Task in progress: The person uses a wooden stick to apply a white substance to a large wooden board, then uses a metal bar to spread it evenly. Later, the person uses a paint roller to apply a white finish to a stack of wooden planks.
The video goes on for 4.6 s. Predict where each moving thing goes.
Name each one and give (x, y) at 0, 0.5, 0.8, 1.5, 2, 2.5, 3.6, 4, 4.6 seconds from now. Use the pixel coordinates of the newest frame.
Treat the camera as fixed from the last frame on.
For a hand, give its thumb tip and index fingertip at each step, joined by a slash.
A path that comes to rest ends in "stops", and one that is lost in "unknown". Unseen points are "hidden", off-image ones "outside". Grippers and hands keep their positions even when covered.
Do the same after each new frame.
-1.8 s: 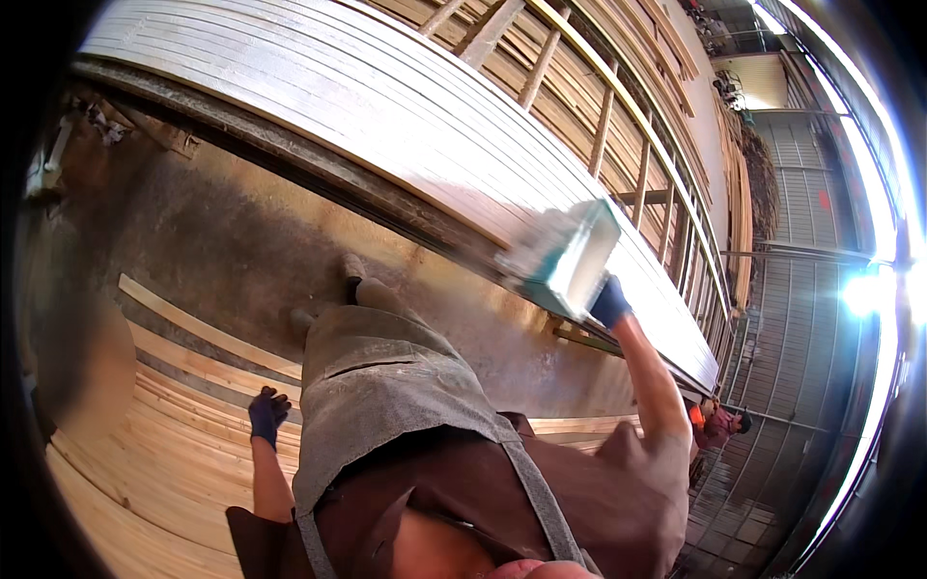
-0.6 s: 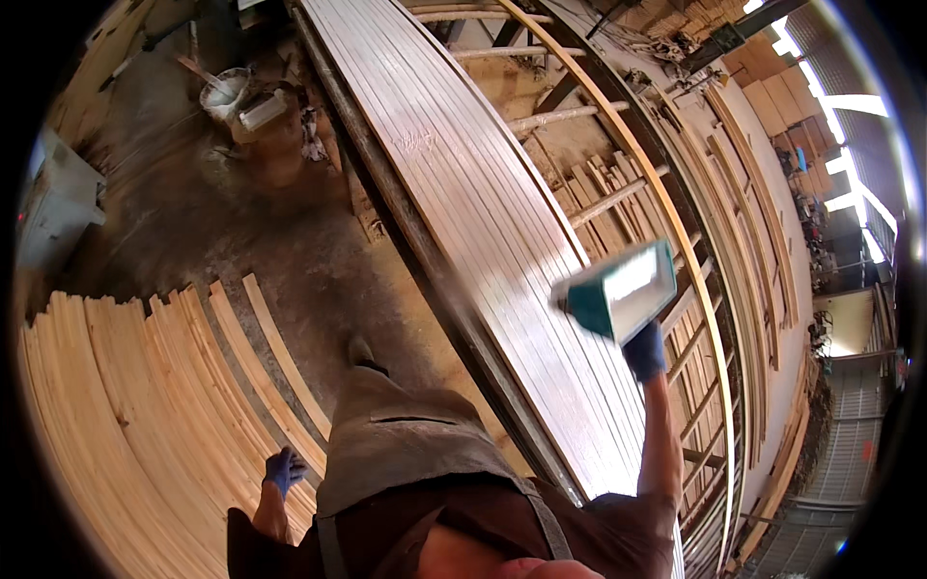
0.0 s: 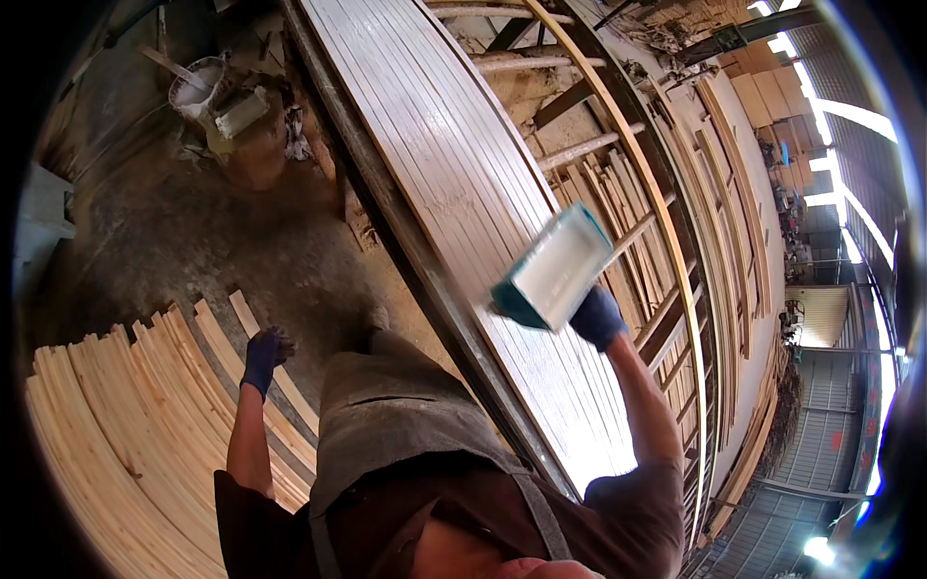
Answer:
teal glue roller box: (553, 269) (440, 68) (568, 173) (561, 141) outside outside (237, 79) stops
bunch of glued wooden planks: hidden hidden outside outside outside outside outside outside (422, 52)
left hand: (275, 332)/(282, 333) (246, 302)/(251, 306) (213, 327)/(216, 335) (210, 240)/(215, 244) (197, 254)/(201, 255) (154, 227)/(161, 233) (159, 207)/(165, 216) (200, 193)/(203, 202) (206, 195)/(208, 207)
right hand: (560, 298)/(558, 288) (450, 106)/(455, 103) (565, 217)/(574, 214) (552, 173)/(563, 174) (460, 20)/(472, 25) (295, 9)/(300, 11) (252, 102)/(258, 114) (538, 52)/(522, 68) (487, 124)/(477, 136)

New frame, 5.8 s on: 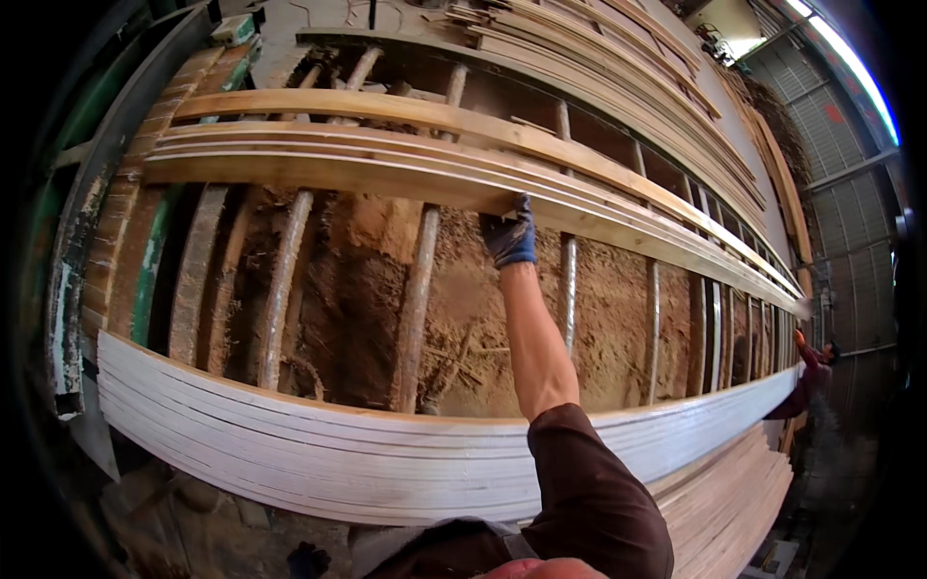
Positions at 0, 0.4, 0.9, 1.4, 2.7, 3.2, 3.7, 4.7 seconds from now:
bunch of glued wooden planks: (485, 179) (460, 154) (423, 319) (545, 155) stops
bunch of glued wooden planks: (449, 437) (449, 437) (449, 437) (449, 437) (510, 274) (498, 369) (457, 191) (439, 233)
left hand: (303, 541)/(313, 544) (296, 536)/(306, 540) (315, 527)/(324, 530) (319, 565)/(329, 566) (306, 517)/(316, 519) (310, 526)/(320, 527) (303, 519)/(311, 519) (311, 523)/(317, 521)
right hand: (527, 195)/(511, 192) (537, 189)/(523, 188) (514, 315)/(504, 327) (496, 194)/(481, 197) (529, 298)/(501, 296) (506, 372)/(491, 376) (572, 227)/(556, 217) (512, 268)/(531, 263)

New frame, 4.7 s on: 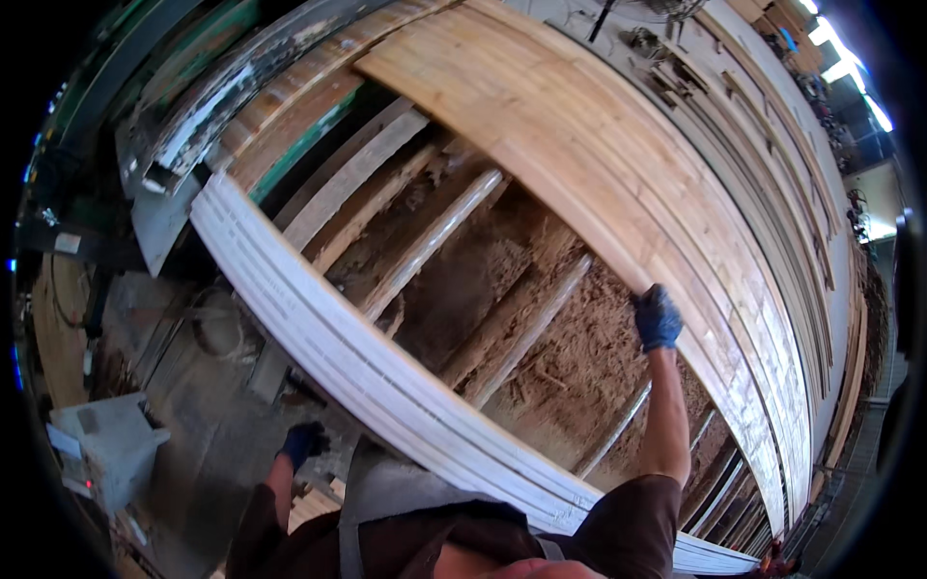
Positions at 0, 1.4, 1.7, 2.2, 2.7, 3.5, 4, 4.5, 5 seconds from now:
bunch of glued wooden planks: (601, 232) (630, 265) (630, 265) (630, 265) hidden hidden hidden hidden hidden
bunch of glued wooden planks: (420, 420) (507, 367) (514, 349) (481, 401) (453, 350) (538, 392) (490, 355) (531, 264) (531, 264)
left hand: (317, 428)/(323, 429) (405, 327)/(423, 337) (404, 268)/(446, 264) (354, 341)/(400, 330) (400, 322)/(413, 313) (413, 303)/(428, 306) (433, 323)/(439, 325) (346, 428)/(364, 411) (281, 424)/(293, 422)
right hand: (631, 291)/(647, 295) (569, 445)/(549, 428) (585, 424)/(576, 396) (535, 480)/(516, 465) (590, 357)/(615, 334) (562, 443)/(539, 438) (568, 452)/(550, 449) (538, 435)/(525, 428) (456, 478)/(455, 462)

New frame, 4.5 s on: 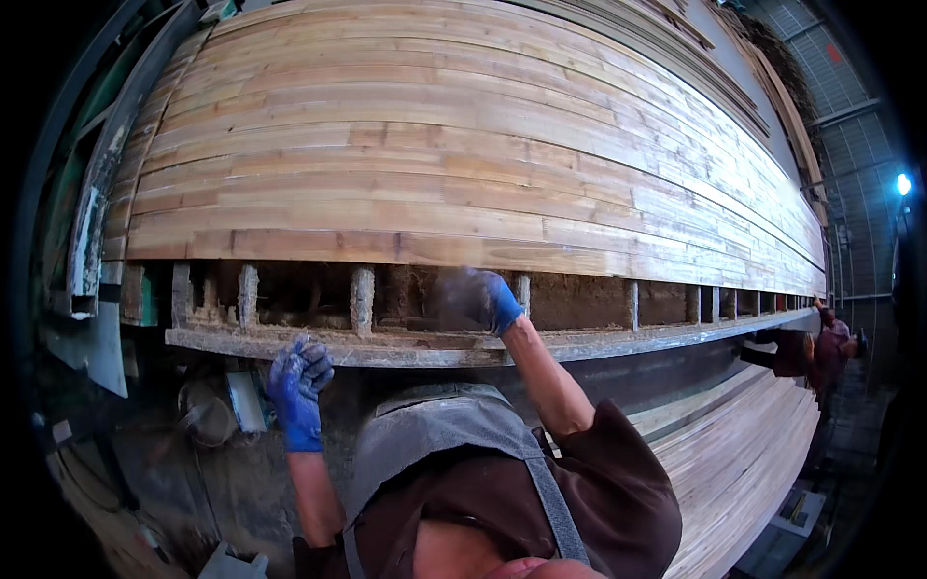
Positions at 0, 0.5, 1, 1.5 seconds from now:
dark metal hand tool: hidden hidden (262, 364) (204, 387)
left hand: (289, 357)/(300, 341) (292, 435)/(301, 428) (267, 383)/(262, 386) (233, 413)/(233, 409)
right hand: (456, 274)/(446, 279) (398, 343)/(391, 333) (403, 454)/(407, 444) (296, 429)/(300, 409)

